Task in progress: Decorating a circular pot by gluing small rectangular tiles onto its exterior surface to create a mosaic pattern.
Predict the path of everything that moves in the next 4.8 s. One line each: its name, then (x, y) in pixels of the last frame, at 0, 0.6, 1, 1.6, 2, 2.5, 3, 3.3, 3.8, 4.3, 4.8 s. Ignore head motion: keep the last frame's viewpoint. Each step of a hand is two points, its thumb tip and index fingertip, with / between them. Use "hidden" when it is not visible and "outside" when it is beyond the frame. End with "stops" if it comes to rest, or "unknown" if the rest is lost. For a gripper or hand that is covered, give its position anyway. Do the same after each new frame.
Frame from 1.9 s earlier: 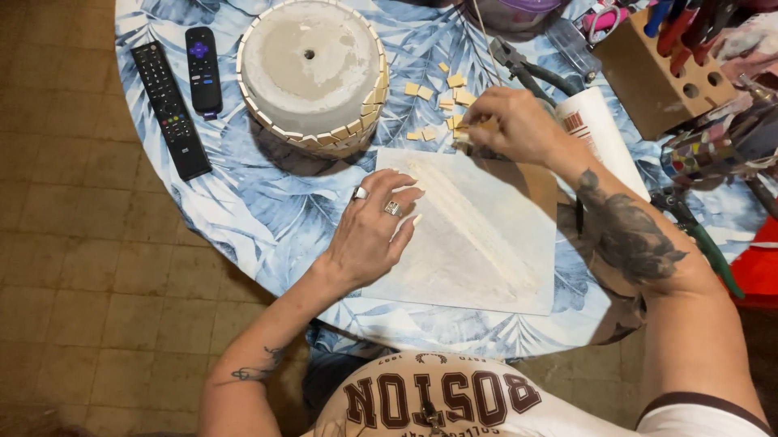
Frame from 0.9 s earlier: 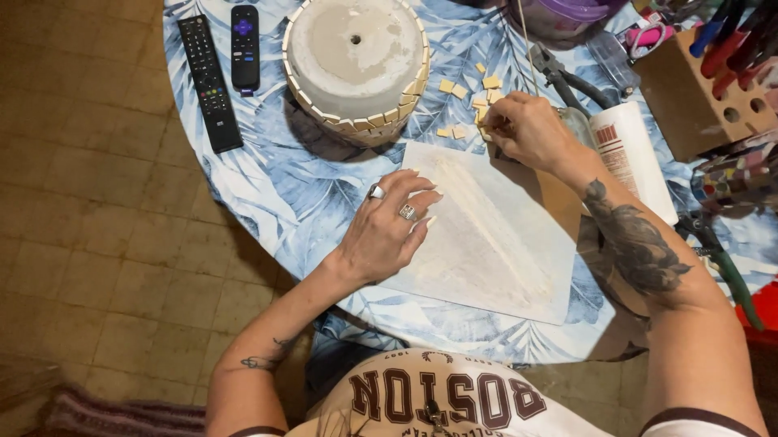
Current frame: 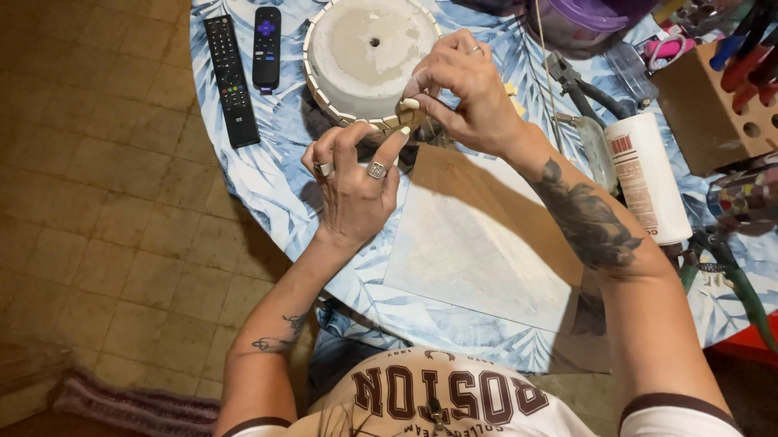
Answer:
small yellow mosaic tile: (406, 118) (424, 88) (410, 108) (409, 108) (409, 108) (412, 119) (522, 200) hidden hidden hidden hidden
green-handled tile nippers: (720, 269) (720, 269) (720, 269) (720, 269) (720, 269) (720, 269) (720, 269) (720, 269) (727, 271) outside (721, 301)
left hand: (385, 161)/(403, 137) (384, 154)/(398, 127) (393, 154)/(397, 122) (395, 153)/(398, 120) (395, 155)/(398, 120) (394, 156)/(399, 122) (518, 205)/(517, 204) (535, 185)/(506, 198) (515, 164)/(510, 172) (511, 161)/(497, 173) (524, 152)/(504, 170)
right hand: (408, 97)/(412, 98) (438, 79)/(433, 72) (419, 111)/(428, 97) (416, 106)/(422, 99) (418, 107)/(422, 96) (420, 108)/(426, 113) (529, 201)/(543, 187) (687, 268)/(707, 289) (677, 298)/(696, 309) outside (684, 347)/(668, 312)

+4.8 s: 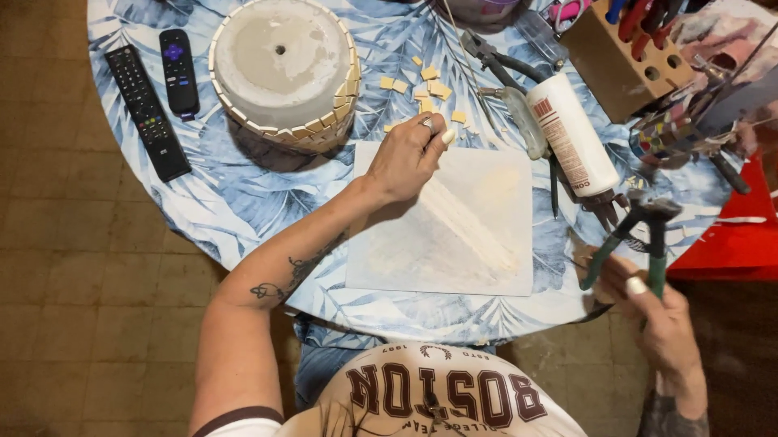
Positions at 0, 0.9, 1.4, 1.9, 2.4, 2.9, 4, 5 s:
green-handled tile nippers: (639, 234) (500, 102) (497, 103) (498, 107) (496, 108) (492, 110) (487, 110) (491, 116)
left hand: (447, 131)/(434, 152) (443, 88)/(444, 107) (444, 88)/(441, 106) (447, 91)/(441, 109) stops
right hand: (628, 282)/(611, 254) (524, 136)/(515, 110) (527, 133)/(522, 106) (525, 140)/(522, 107) (522, 138)/(519, 116) (520, 137)/(522, 117) (515, 135)/(518, 112) (509, 142)/(508, 119)

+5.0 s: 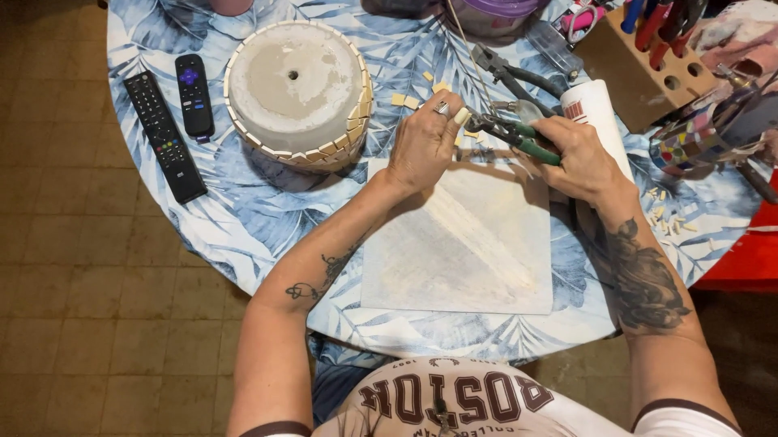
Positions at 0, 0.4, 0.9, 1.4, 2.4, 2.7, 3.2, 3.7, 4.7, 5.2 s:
small yellow mosaic tile: hidden hidden hidden hidden hidden (377, 176) (344, 139) stops
green-handled tile nippers: (509, 132) (507, 132) (510, 132) (512, 131) (653, 225) stops
left hand: (462, 113)/(458, 130) (459, 113)/(456, 131) (460, 114)/(454, 131) (463, 114)/(461, 132) (376, 173)/(368, 190) (365, 167)/(366, 183) (337, 162)/(317, 152) (337, 150)/(332, 148) (345, 152)/(334, 119) (338, 155)/(339, 125)
right hand: (527, 155)/(525, 132) (526, 154)/(524, 133) (530, 154)/(525, 133) (531, 155)/(529, 131) (592, 210)/(607, 191) (396, 176)/(385, 161) (349, 129)/(349, 127) (344, 116)/(336, 115) (368, 157)/(357, 146) (370, 155)/(353, 139)

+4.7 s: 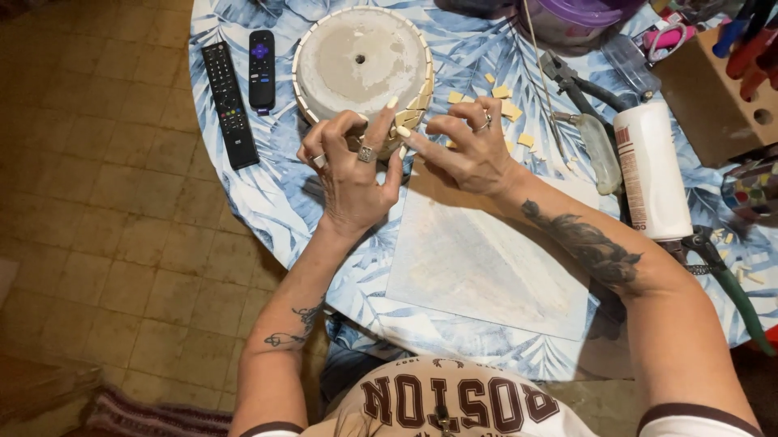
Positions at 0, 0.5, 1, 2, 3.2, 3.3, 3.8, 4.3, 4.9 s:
small yellow mosaic tile: (396, 131) (398, 128) (399, 130) (400, 128) (395, 130) (396, 131) (396, 129) (401, 126) (446, 150)
left hand: (397, 143)/(393, 108) (390, 145)/(397, 115) (391, 145)/(396, 115) (386, 151)/(381, 117) (386, 147)/(395, 117) (387, 146)/(394, 116) (385, 147)/(392, 114) (380, 150)/(369, 119) (461, 177)/(463, 148)
right hand: (419, 151)/(410, 138) (421, 149)/(406, 132) (422, 152)/(403, 133) (415, 130)/(423, 99) (418, 162)/(398, 135) (419, 162)/(402, 135) (418, 148)/(405, 124) (413, 123)/(402, 112) (483, 179)/(477, 163)

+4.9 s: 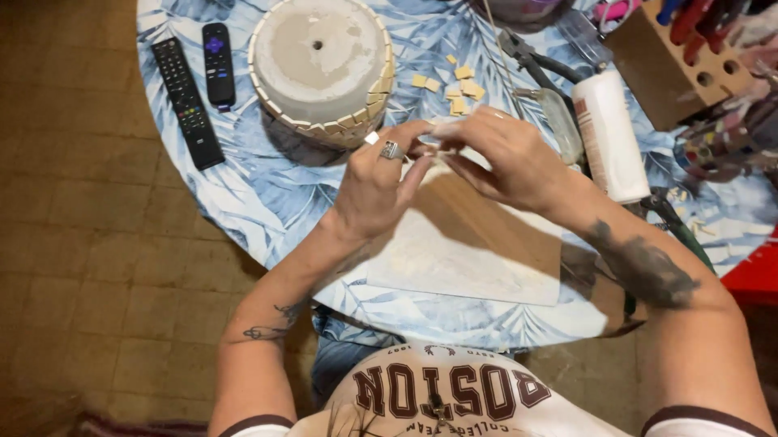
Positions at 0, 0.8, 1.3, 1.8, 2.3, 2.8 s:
small yellow mosaic tile: (412, 130) (467, 155) (477, 154) (500, 139) (504, 127) (496, 126)
green-handled tile nippers: (671, 221) (722, 246) (704, 245) (639, 215) (549, 152) (541, 150)
left hand: (429, 155)/(427, 125) (457, 149)/(463, 144) (474, 151)/(476, 148) (496, 135)/(497, 133) (497, 123)/(498, 118) (489, 123)/(493, 116)
right hand: (449, 154)/(442, 139) (739, 291)/(743, 296) (693, 304)/(676, 255) (640, 242)/(643, 213) (572, 178)/(566, 150) (567, 175)/(557, 148)

